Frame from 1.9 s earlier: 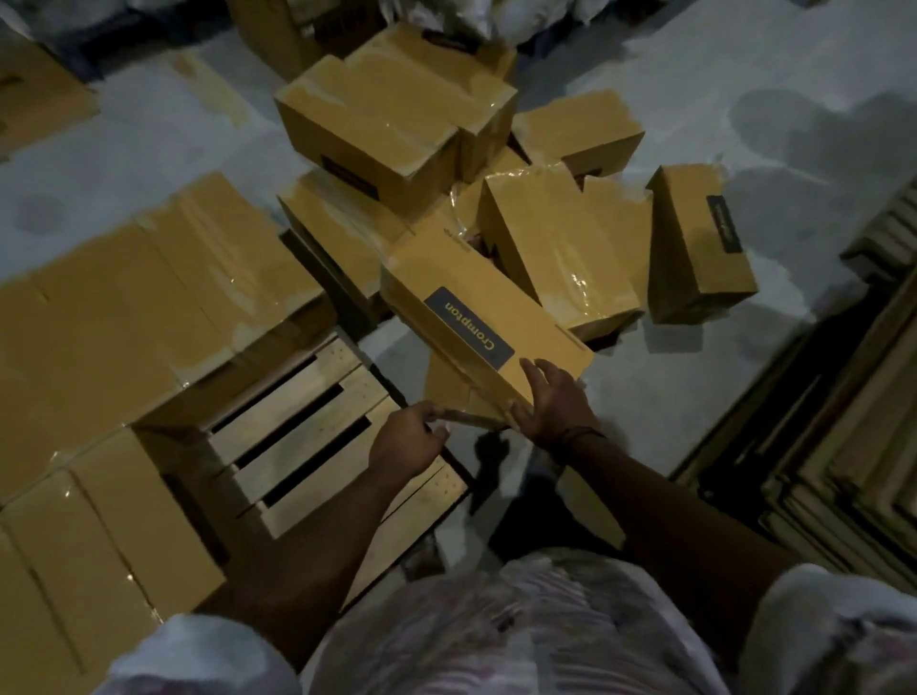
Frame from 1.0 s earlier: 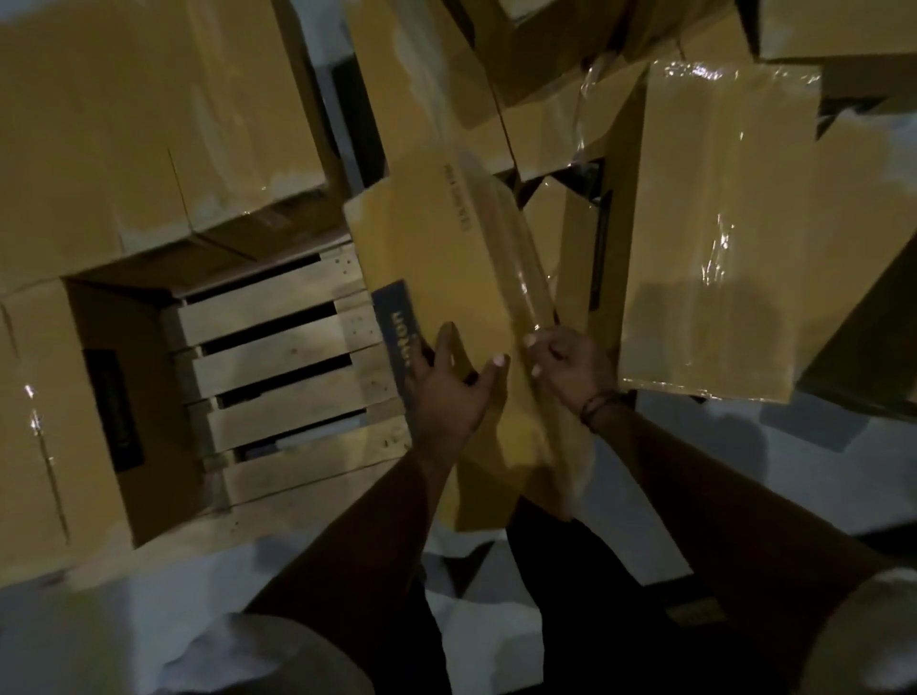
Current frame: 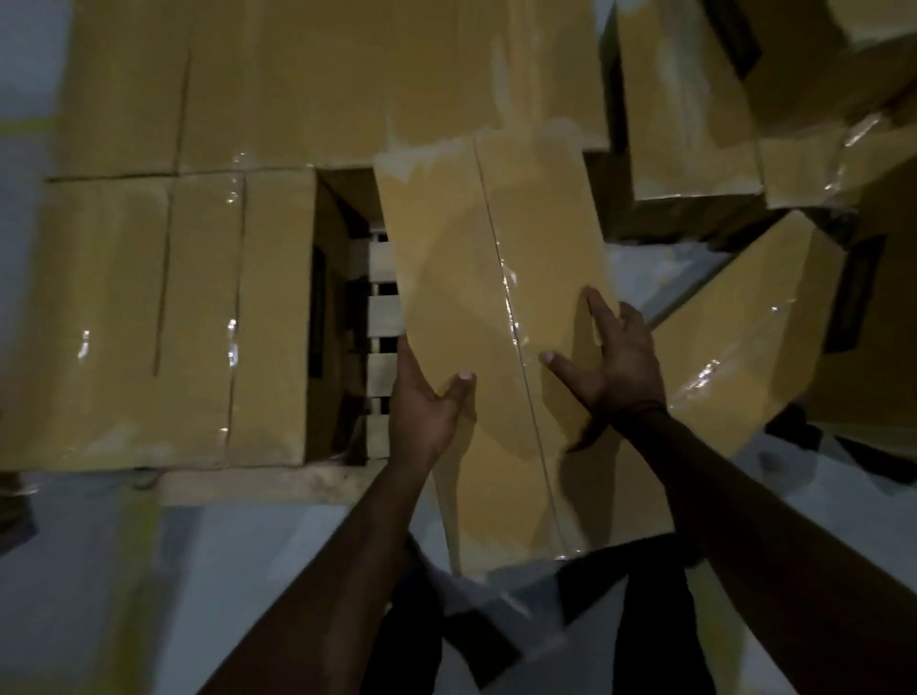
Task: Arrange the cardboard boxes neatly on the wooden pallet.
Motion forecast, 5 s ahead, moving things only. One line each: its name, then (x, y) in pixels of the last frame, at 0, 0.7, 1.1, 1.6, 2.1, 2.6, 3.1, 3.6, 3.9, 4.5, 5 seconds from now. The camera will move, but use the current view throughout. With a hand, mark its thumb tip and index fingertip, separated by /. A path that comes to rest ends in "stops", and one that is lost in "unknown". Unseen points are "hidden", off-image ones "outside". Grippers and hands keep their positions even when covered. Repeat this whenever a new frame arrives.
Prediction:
taped Crompton cardboard box: (516, 344) (434, 321) (432, 321) (426, 317) (429, 313) (423, 313) (423, 306) (424, 306) (425, 307) (378, 318) (378, 318)
left hand: (469, 370)/(415, 328) (335, 349)/(304, 304) (321, 339)/(310, 306) (346, 435)/(324, 360) (348, 477)/(331, 381) (352, 467)/(329, 378) (367, 456)/(359, 376) (370, 454)/(362, 375) (370, 454)/(360, 376) (507, 415)/(484, 348) (688, 402)/(674, 346)
right hand: (547, 351)/(595, 289) (405, 343)/(453, 295) (413, 337)/(447, 291) (385, 435)/(414, 364) (403, 488)/(409, 399) (399, 421)/(448, 363) (435, 381)/(457, 375) (377, 416)/(388, 367) (386, 417)/(397, 366) (527, 403)/(556, 370) (737, 417)/(776, 408)

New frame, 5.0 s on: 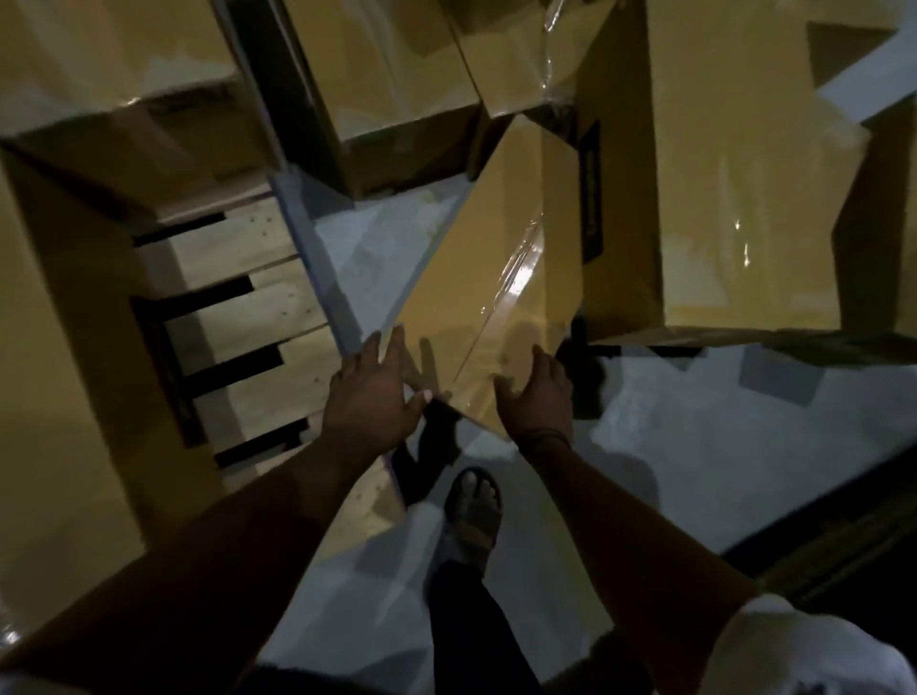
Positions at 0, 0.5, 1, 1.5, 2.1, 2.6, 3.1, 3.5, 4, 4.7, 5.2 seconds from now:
taped Crompton cardboard box: (494, 279) (490, 284) (506, 327) (394, 335) (210, 351) (230, 331) (227, 324) (215, 326) (215, 330) (235, 322) (223, 322)
left hand: (430, 388)/(396, 323) (481, 315)/(461, 241) (504, 351)/(456, 281) (357, 433)/(268, 324) (154, 469)/(13, 396) (187, 445)/(69, 372) (199, 468)/(99, 385) (160, 625)/(115, 481) (172, 589)/(129, 479) (244, 450)/(185, 375) (210, 439)/(148, 368)
right hand: (497, 378)/(537, 350) (520, 318)/(559, 301) (521, 319)/(564, 304) (388, 371)/(456, 312) (178, 394)/(229, 316) (211, 372)/(246, 299) (217, 392)/(245, 308) (195, 580)/(202, 464) (220, 488)/(266, 408) (283, 357)/(350, 335) (226, 421)/(238, 353)

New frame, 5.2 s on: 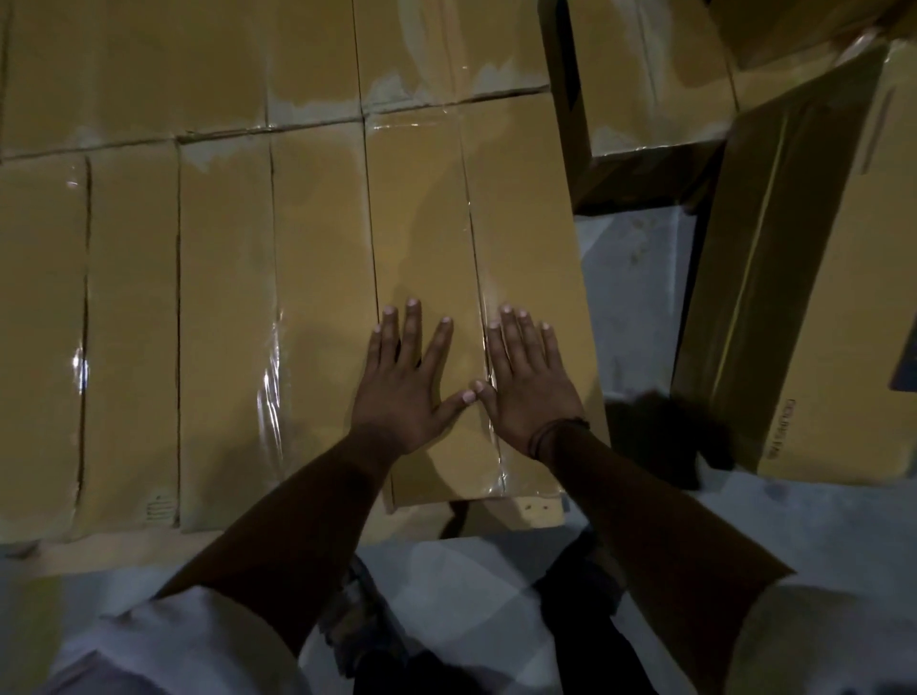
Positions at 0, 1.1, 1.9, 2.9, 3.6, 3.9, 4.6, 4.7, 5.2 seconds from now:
taped Crompton cardboard box: (480, 294) (488, 319) (484, 309) (436, 278) stops
taped Crompton cardboard box: (810, 272) (810, 272) (810, 272) (768, 255) (653, 254) (704, 276) (632, 215) (580, 221) (503, 269)
left hand: (473, 389)/(441, 316) (427, 335)/(413, 282) (421, 337)/(417, 289) (894, 370)/(857, 308) (751, 320)/(696, 273) (779, 298)/(713, 235) (607, 254)/(414, 68) (493, 286)/(311, 122) (356, 508)/(265, 339)
right hand: (482, 378)/(503, 322) (424, 191)/(460, 144) (441, 394)/(480, 345) outside (783, 298)/(837, 284) (832, 309)/(914, 259) (808, 204)/outside (646, 239)/(794, 115) (495, 459)/(569, 322)

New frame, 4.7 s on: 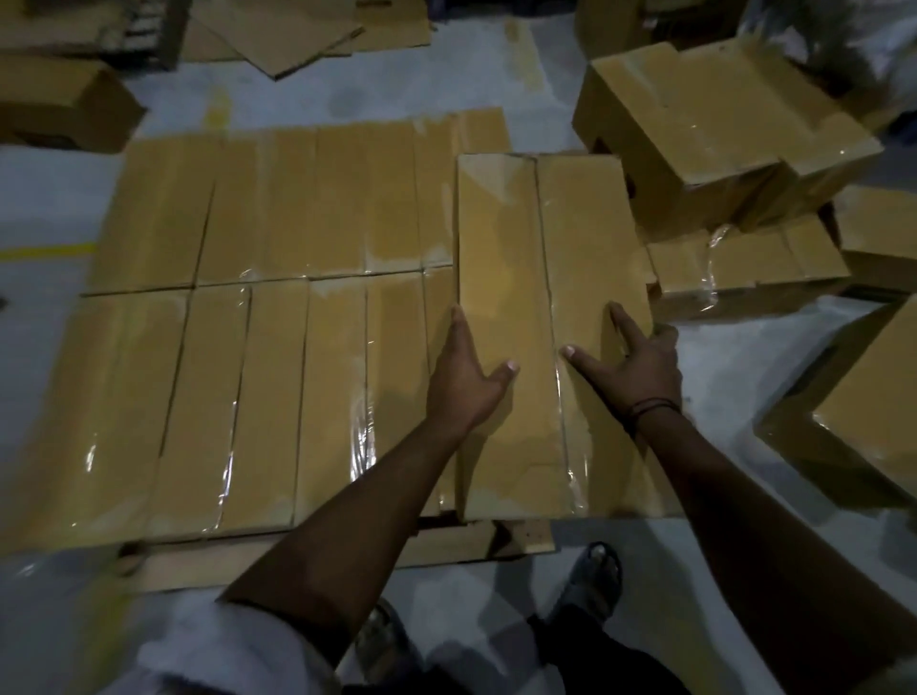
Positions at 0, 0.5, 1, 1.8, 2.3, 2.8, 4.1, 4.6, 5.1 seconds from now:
taped Crompton cardboard box: (555, 332) (497, 369) (509, 373) (509, 375) (507, 363) (502, 352) (496, 346) (501, 338) (507, 329)
left hand: (514, 361)/(450, 304) (453, 459)/(410, 385) (465, 567)/(448, 469) (478, 533)/(459, 449) (471, 527)/(458, 446) (504, 434)/(452, 381) (550, 200)/(540, 181) unknown
right hand: (566, 347)/(617, 306) (514, 438)/(545, 381) (571, 549)/(571, 464) (563, 526)/(566, 447) (559, 519)/(563, 446) (573, 433)/(600, 390) (568, 268)/(565, 277) unknown

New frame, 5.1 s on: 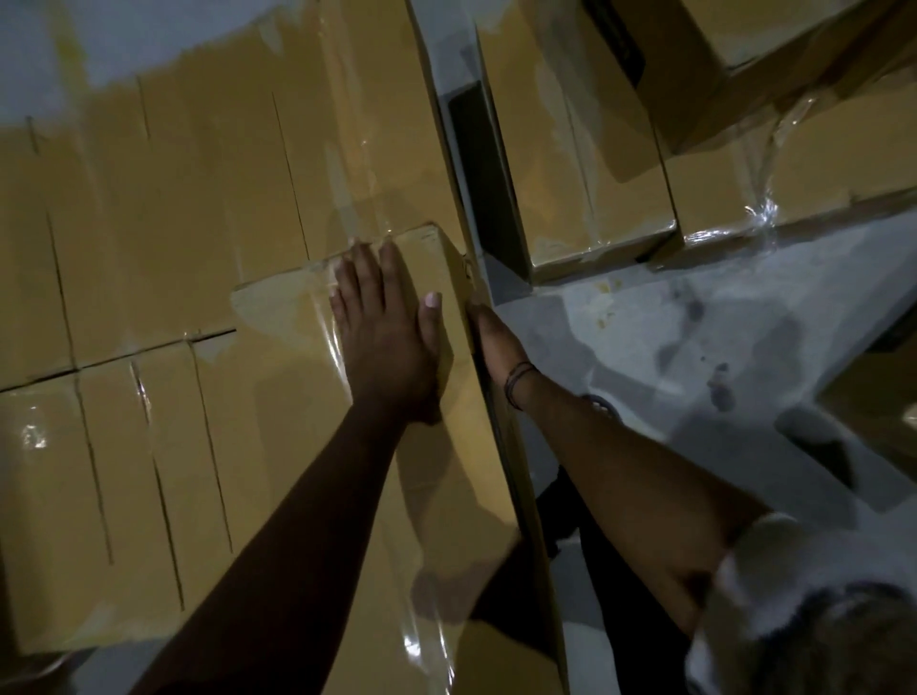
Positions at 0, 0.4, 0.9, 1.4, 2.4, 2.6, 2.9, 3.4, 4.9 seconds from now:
taped Crompton cardboard box: (394, 466) (393, 495) (391, 508) (392, 504) (403, 481) stops
taped Crompton cardboard box: (881, 416) (881, 416) (881, 416) (881, 416) (881, 416) (881, 416) (881, 416) (881, 416) outside
left hand: (426, 291)/(379, 245) (417, 459)/(366, 412) (340, 561)/(303, 513) (331, 555)/(294, 509) outside outside outside outside outside
right hand: (464, 295)/(450, 308) (488, 418)/(480, 406) (370, 604)/(380, 534) (323, 471)/(348, 400) outside outside unknown

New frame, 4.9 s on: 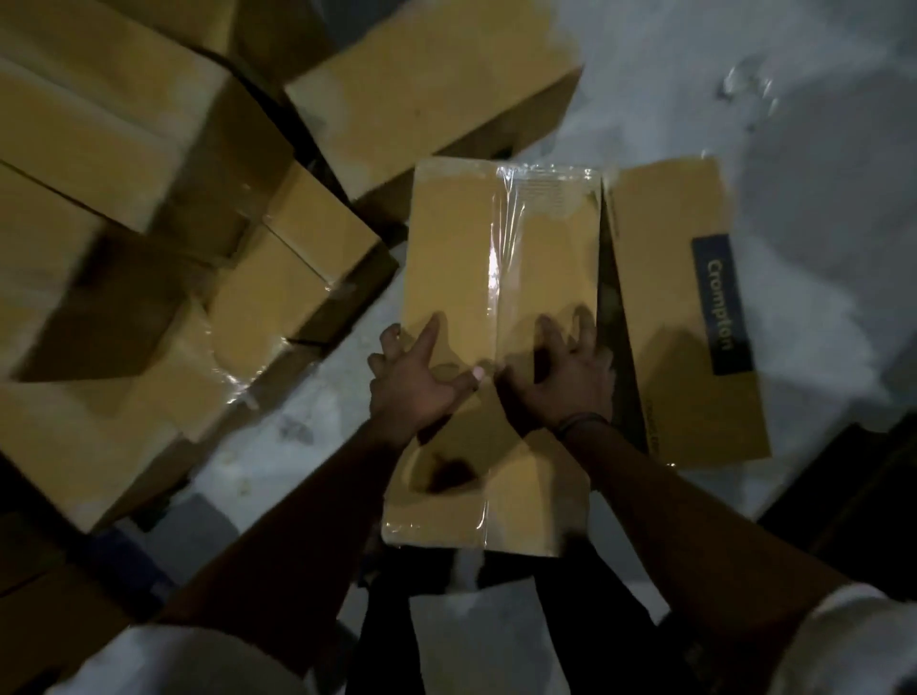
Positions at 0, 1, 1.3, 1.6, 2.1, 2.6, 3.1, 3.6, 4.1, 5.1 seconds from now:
taped Crompton cardboard box: (494, 351) outside outside outside outside outside outside outside outside outside

